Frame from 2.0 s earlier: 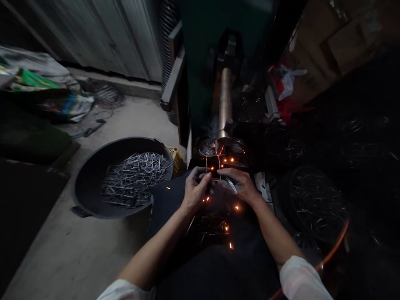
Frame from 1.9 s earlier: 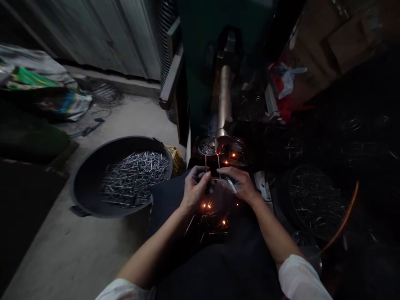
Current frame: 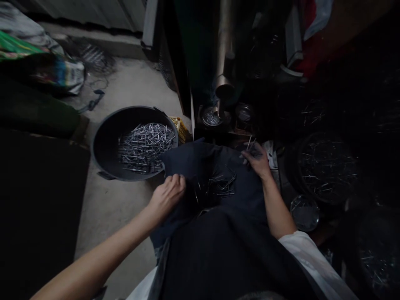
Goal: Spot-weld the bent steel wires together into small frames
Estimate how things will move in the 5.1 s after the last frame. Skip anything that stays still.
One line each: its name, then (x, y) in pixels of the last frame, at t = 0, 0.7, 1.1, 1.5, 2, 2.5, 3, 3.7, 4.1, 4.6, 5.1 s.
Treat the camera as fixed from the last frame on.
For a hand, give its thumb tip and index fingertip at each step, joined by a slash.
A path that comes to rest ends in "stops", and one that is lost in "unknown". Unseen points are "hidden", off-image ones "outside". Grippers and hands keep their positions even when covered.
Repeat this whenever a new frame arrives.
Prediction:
bent steel wire frame: hidden (216, 145) (216, 139) (214, 133) (214, 131) (212, 111) (210, 104) hidden hidden hidden hidden
bent steel wire frame: hidden hidden hidden hidden hidden hidden hidden hidden hidden (215, 146) (214, 137)
bunch of short straight steel wires: (251, 146) (233, 164) (234, 159) (232, 152) (231, 149) (239, 128) (237, 122) (251, 146) (248, 148) (229, 163) (229, 155)
left hand: (177, 188)/(183, 188) (215, 153)/(215, 148) (214, 149)/(212, 141) (212, 143)/(210, 136) (212, 139)/(211, 132) (212, 117)/(210, 113) (210, 110)/(208, 107) (206, 192)/(204, 194) (198, 193)/(202, 191) (215, 153)/(210, 153) (213, 146)/(210, 145)
right hand: (242, 151)/(246, 147) (222, 162)/(217, 152) (223, 158)/(218, 147) (222, 152)/(216, 141) (222, 149)/(216, 137) (226, 125)/(225, 125) (226, 120)/(226, 118) (242, 149)/(243, 148) (241, 152)/(243, 148) (220, 164)/(216, 153) (220, 156)/(216, 146)

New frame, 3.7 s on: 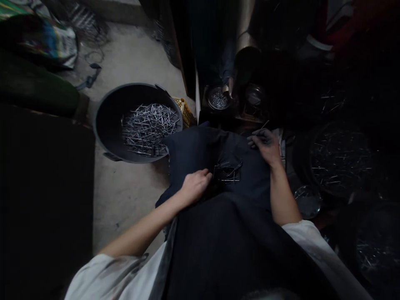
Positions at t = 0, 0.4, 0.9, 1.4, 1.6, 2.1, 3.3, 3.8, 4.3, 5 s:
bent steel wire frame: hidden hidden (224, 132) (224, 122) (224, 117) (223, 113) (211, 89) hidden hidden hidden
bunch of short straight steel wires: (262, 133) (259, 136) (238, 151) (240, 143) (242, 138) (242, 133) hidden hidden hidden hidden
left hand: (212, 179)/(210, 180) (204, 179)/(208, 178) (223, 139)/(218, 139) (223, 131)/(218, 131) (222, 127)/(218, 126) (222, 122)/(218, 122) (205, 90)/(200, 92) (219, 174)/(217, 173) (207, 189)/(210, 189) (221, 140)/(219, 139)
right hand: (252, 137)/(254, 135) (251, 139)/(253, 136) (229, 152)/(224, 140) (230, 143)/(226, 131) (230, 139)/(225, 127) (230, 134)/(225, 122) (253, 126)/(255, 109) (258, 149)/(254, 148) (257, 149)/(256, 142) (227, 154)/(225, 139)

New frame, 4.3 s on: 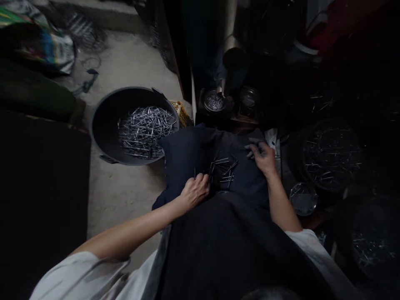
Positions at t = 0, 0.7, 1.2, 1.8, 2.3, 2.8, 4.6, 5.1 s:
bent steel wire frame: hidden (218, 132) (218, 123) (217, 111) (216, 106) (214, 87) hidden hidden
left hand: (203, 187)/(206, 187) (216, 137)/(214, 136) (214, 129)/(214, 127) (213, 119)/(213, 118) (214, 114)/(213, 114) unknown
right hand: (250, 145)/(250, 139) (222, 150)/(219, 136) (222, 143)/(218, 128) (221, 133)/(218, 118) (222, 129)/(218, 115) (230, 102)/(230, 108) (295, 197)/(299, 198) (293, 194)/(297, 195)

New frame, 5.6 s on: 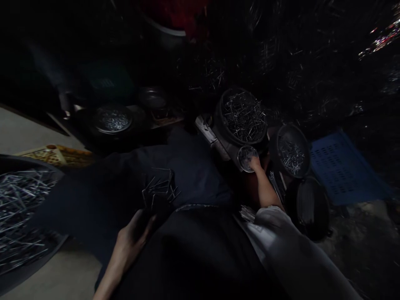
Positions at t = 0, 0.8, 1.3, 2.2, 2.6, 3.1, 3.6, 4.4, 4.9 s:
bent steel wire frame: hidden hidden hidden (119, 172) (107, 170) (91, 164) (73, 156) (55, 143) (51, 143)
bunch of short straight steel wires: hidden hidden (236, 149) (157, 175) (150, 177) (139, 174) (127, 165) (116, 155) (110, 152)
left hand: (156, 218)/(150, 213) (154, 216)/(149, 208) (155, 209)/(155, 207) (124, 182)/(125, 177) (109, 182)/(112, 171) (94, 177)/(96, 166) (74, 171)/(77, 158) (57, 160)/(59, 148) (54, 158)/(55, 147)
right hand: (246, 160)/(247, 158) (244, 151)/(245, 151) (234, 145)/(231, 146) (142, 185)/(132, 176) (135, 184)/(117, 178) (123, 181)/(102, 176) (108, 174)/(86, 166) (96, 165)/(72, 157) (91, 163)/(66, 155)

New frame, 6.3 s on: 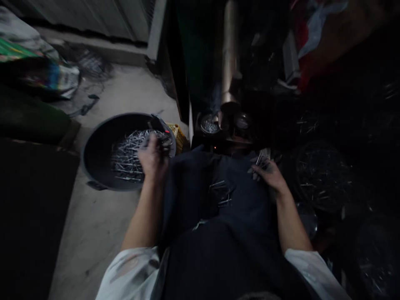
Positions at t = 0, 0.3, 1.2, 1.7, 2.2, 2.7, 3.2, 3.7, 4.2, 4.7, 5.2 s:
bent steel wire frame: hidden hidden (212, 188) (213, 182) (221, 168) (221, 164) (220, 159) (221, 160) (218, 153) (216, 142) (215, 140)
bunch of short straight steel wires: (263, 159) (263, 163) (248, 171) (246, 169) (246, 181) (239, 184) (239, 180) (240, 180) (237, 171) (237, 162) (236, 158)
left hand: (159, 135)/(161, 137) (209, 186)/(206, 185) (214, 194)/(214, 195) (224, 192)/(219, 193) (219, 177)/(216, 175) (223, 175)/(220, 172) (221, 171)/(219, 168) (222, 171)/(220, 169) (218, 163)/(217, 162) (217, 154)/(216, 153) (216, 151)/(215, 149)
right hand: (251, 166)/(250, 162) (252, 171)/(251, 167) (241, 177)/(239, 173) (238, 172)/(237, 178) (233, 183)/(232, 175) (228, 184)/(224, 173) (227, 180)/(224, 169) (226, 179)/(224, 169) (224, 172)/(222, 162) (222, 163)/(220, 154) (222, 158)/(221, 147)

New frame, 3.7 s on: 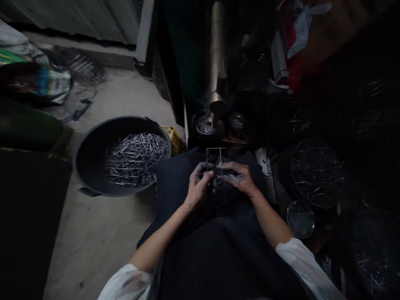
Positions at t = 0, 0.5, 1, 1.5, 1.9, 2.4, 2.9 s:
bent steel wire frame: (214, 159) (210, 152) (208, 141) (207, 140) (205, 123) (204, 116) (156, 167)
bunch of short straight steel wires: (234, 178) (230, 170) (229, 161) (229, 157) (231, 137) (234, 133) (255, 163)
left hand: (215, 170)/(213, 168) (211, 163)/(210, 161) (209, 153)/(208, 152) (208, 150)/(208, 149) (208, 131)/(206, 129) (207, 124)/(204, 123) (156, 159)/(157, 161)
right hand: (220, 178)/(218, 168) (218, 171)/(215, 161) (215, 162)/(213, 153) (215, 157)/(213, 147) (221, 134)/(221, 136) (222, 133)/(223, 131) (244, 169)/(245, 169)

